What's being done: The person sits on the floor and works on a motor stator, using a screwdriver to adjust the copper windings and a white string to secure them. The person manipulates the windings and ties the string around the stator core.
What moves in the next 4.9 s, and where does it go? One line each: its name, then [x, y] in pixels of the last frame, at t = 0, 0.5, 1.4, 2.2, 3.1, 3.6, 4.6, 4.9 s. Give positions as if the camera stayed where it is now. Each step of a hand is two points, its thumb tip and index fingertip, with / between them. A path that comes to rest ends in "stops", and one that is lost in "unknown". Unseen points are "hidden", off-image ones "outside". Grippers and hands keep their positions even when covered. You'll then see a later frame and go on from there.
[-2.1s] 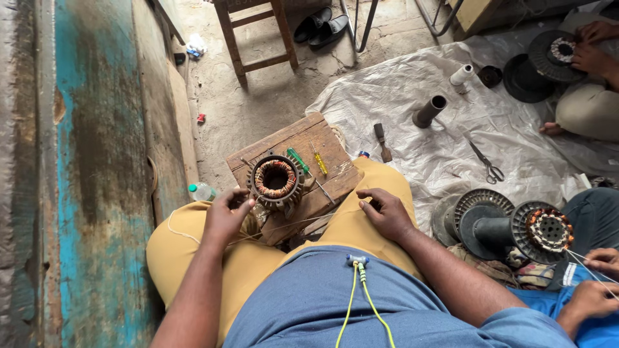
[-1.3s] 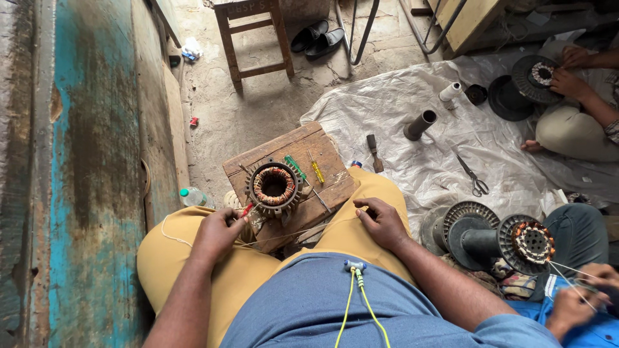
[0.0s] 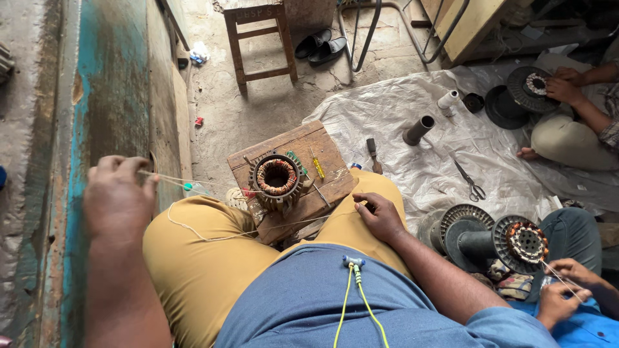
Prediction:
white string: [232, 235] [251, 231] [250, 235] [266, 235] [259, 235] [278, 230] [283, 219] [283, 223]
left hand: [165, 181]/[145, 166] [235, 218]/[219, 195] [217, 193]/[214, 181] [253, 159]/[255, 157] [251, 163]/[251, 161] [257, 165]/[249, 159] [251, 186]/[243, 179] [257, 189]/[252, 190]

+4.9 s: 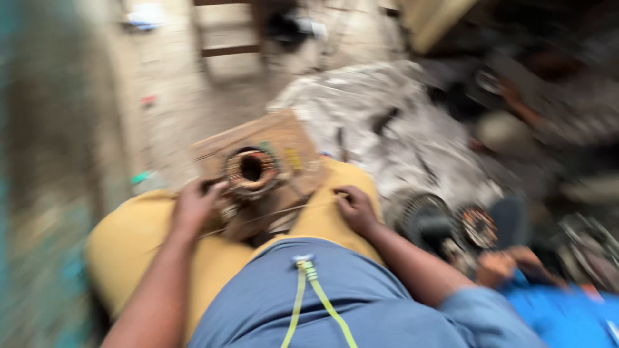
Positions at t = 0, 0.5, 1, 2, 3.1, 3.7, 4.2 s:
finned motor stator with copper windings: [251, 173] [249, 168] [242, 168] [235, 179] [241, 172] [242, 178] [243, 184]
white string: [253, 218] [248, 217] [244, 218] [238, 225] [237, 215] [217, 223] [222, 217]
left hand: [226, 183]/[220, 184] [217, 181]/[213, 183] [209, 178]/[205, 178] [206, 187]/[198, 181] [212, 184]/[205, 179] [214, 188]/[207, 182] [213, 196]/[206, 188]

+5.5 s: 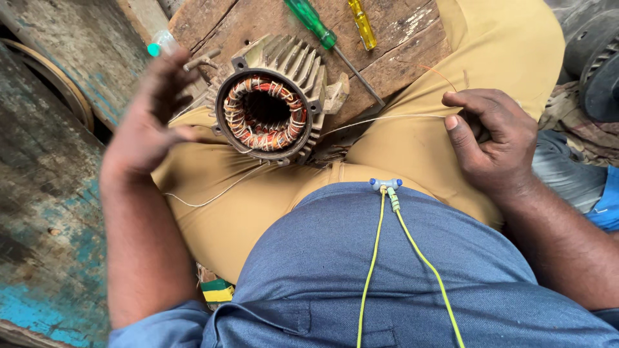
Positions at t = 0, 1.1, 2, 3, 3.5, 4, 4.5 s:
finned motor stator with copper windings: [273, 104] [313, 101] [319, 103] [332, 93] [318, 90] [317, 115] [322, 112]
white string: [253, 172] [401, 108] [407, 107] [413, 106] [407, 104] [412, 104] [414, 108]
left hand: [199, 130]/[175, 49] [241, 22]/[237, 59] [259, 25]/[243, 70] [277, 46]/[259, 59] [276, 60]/[247, 45] [304, 142]/[262, 83] [302, 118]/[258, 73]
right hand: [450, 113]/[454, 100] [443, 123]/[445, 102] [440, 129]/[442, 110] [435, 129]/[438, 110] [438, 126]/[439, 105] [439, 117]/[441, 97] [440, 119]/[442, 97]

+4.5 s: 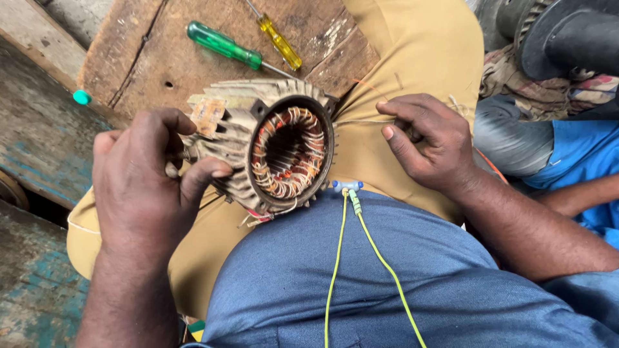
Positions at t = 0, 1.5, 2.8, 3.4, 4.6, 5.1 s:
finned motor stator with copper windings: [266, 148] [333, 144] [272, 183] [207, 171] [168, 184] [168, 184]
white string: [360, 122] [377, 115] [361, 134] [290, 177] [230, 176] [226, 171]
left hand: [238, 171]/[181, 133] [258, 160]/[198, 142] [195, 153]/[149, 127] [126, 128]/[115, 109] [172, 174]/[118, 149] [154, 168]/[150, 158]
right hand: [388, 128]/[385, 106] [397, 124]/[395, 101] [407, 126]/[404, 107] [398, 129]/[394, 110] [377, 113]/[371, 96] [381, 107]/[375, 90]

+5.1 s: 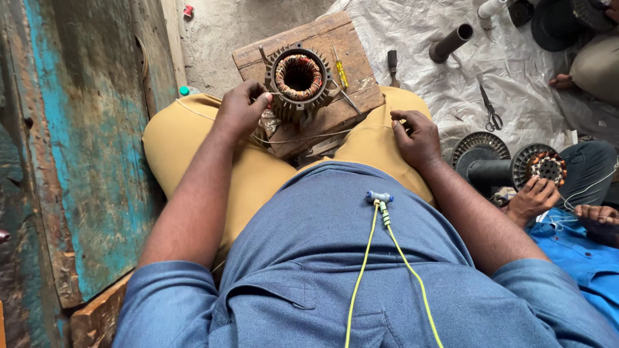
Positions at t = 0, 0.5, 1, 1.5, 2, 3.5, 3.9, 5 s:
white string: [282, 142] [287, 142] [272, 143] [264, 141] [264, 137] [235, 161] [229, 144] [234, 151]
left hand: [270, 96]/[265, 97] [262, 113]/[259, 107] [258, 111]/[257, 108] [257, 102]/[249, 107] [258, 152]/[256, 151] [326, 135]/[325, 114] [308, 135]/[312, 116] [318, 136]/[316, 129]
right hand: [395, 123]/[393, 114] [386, 128]/[383, 113] [319, 120]/[300, 84] [334, 129]/[318, 99] [312, 132]/[299, 87] [354, 166]/[344, 139] [367, 146]/[351, 133] [394, 111]/[407, 111]

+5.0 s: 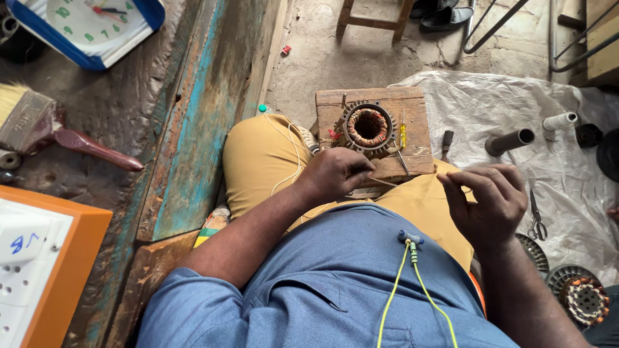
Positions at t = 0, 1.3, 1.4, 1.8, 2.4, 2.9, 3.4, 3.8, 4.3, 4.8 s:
finned motor stator with copper windings: [368, 129] [368, 129] [368, 129] [368, 129] [365, 128] [354, 135] [359, 143] [371, 138] [371, 129] [376, 125]
white string: [297, 162] [297, 165] [297, 165] [298, 167] [301, 202] [297, 194] [299, 192] [303, 182] [304, 134] [300, 136]
left hand: [369, 175]/[369, 169] [381, 175]/[383, 165] [383, 177]/[384, 168] [385, 181]/[385, 175] [367, 156]/[370, 125] [341, 103]/[328, 110] [357, 116]/[344, 111] [364, 146]/[346, 126] [349, 150]/[328, 135] [357, 162]/[342, 138]
right hand: [443, 175]/[456, 179] [403, 191]/[403, 184] [403, 193]/[403, 187] [413, 190]/[415, 187] [431, 182]/[439, 181] [430, 190]/[439, 190] [420, 187]/[427, 186] [415, 177]/[424, 172] [410, 171]/[420, 164] [412, 166]/[420, 159]

